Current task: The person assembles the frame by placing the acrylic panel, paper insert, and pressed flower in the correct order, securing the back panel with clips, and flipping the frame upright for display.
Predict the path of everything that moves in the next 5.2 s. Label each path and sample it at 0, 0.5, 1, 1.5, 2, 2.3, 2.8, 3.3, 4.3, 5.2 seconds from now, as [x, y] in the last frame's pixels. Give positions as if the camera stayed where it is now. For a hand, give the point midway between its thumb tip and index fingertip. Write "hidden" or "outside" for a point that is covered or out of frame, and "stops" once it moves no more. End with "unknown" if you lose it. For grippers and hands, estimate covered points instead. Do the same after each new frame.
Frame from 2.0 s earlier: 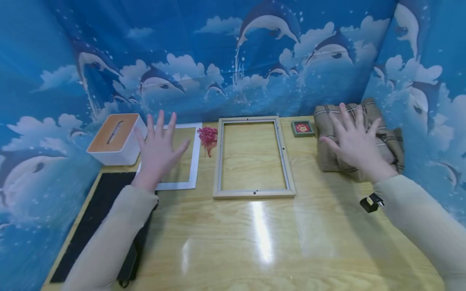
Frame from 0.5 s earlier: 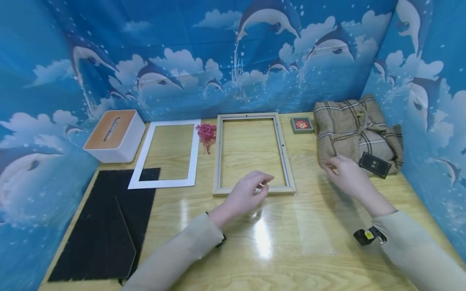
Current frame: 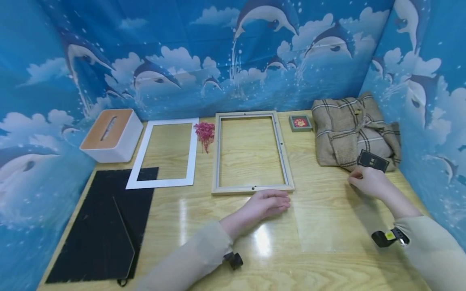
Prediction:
clear acrylic panel: [331, 205] [331, 205] [331, 205] [331, 205] [332, 205] [333, 207] [337, 210] [343, 216] [353, 220] [324, 205]
left hand: [285, 199] [285, 200] [285, 199] [285, 198] [284, 196] [285, 198] [289, 200] [298, 206] [312, 213] [281, 184]
right hand: [349, 177] [359, 178] [360, 179] [360, 179] [358, 180] [358, 183] [365, 191] [374, 201] [385, 206] [360, 192]

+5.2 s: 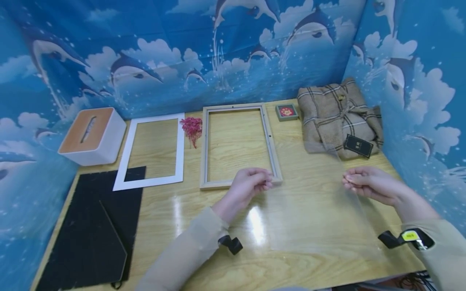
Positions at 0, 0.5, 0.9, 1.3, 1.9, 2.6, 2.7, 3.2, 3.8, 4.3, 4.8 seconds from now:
clear acrylic panel: [312, 192] [288, 174] [274, 156] [258, 150] [246, 146] [239, 145] stops
left hand: [270, 175] [249, 163] [239, 165] [230, 166] [217, 164] [206, 161] [205, 161] [203, 160] stops
right hand: [346, 177] [323, 158] [309, 141] [291, 134] [279, 151] [273, 146] [273, 146] [271, 144] stops

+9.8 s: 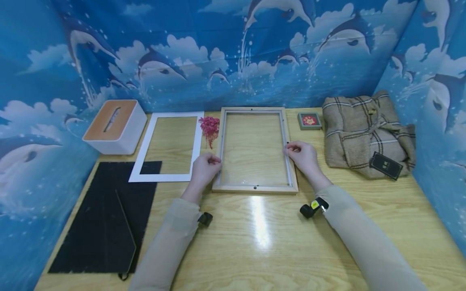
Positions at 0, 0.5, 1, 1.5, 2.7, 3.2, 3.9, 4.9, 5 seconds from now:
left hand: [219, 164] [219, 164] [219, 164] [217, 162] [201, 166] [164, 164] [130, 159] [126, 166] [126, 168]
right hand: [285, 148] [288, 148] [290, 148] [291, 148] [280, 151] [234, 169] [197, 170] stops

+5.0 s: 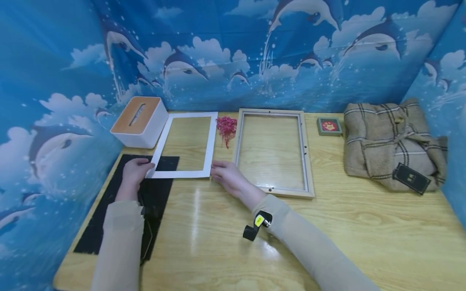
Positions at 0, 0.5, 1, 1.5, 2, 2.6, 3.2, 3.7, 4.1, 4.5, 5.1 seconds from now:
white paper mat insert: [186, 144] [186, 145] [185, 147] [188, 141] [183, 138] [191, 134] [223, 133] [250, 137] [263, 142] [273, 146] [273, 149]
left hand: [148, 162] [150, 167] [149, 167] [149, 158] [143, 153] [151, 153] [185, 156] [211, 158] [224, 161] [236, 163] [236, 166]
right hand: [211, 168] [208, 163] [209, 165] [218, 163] [215, 164] [225, 159] [257, 159] [283, 164] [297, 168] [310, 169] [310, 171]

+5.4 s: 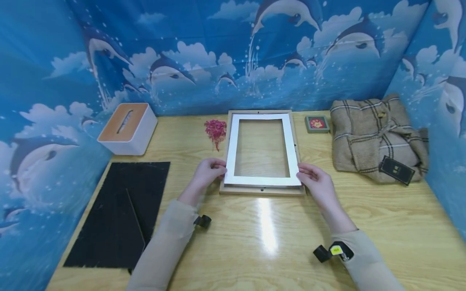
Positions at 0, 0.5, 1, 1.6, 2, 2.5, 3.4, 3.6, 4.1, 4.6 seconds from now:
left hand: [225, 168] [225, 168] [226, 168] [225, 167] [222, 165] [217, 161] [213, 145] [214, 143] [221, 142] [221, 140]

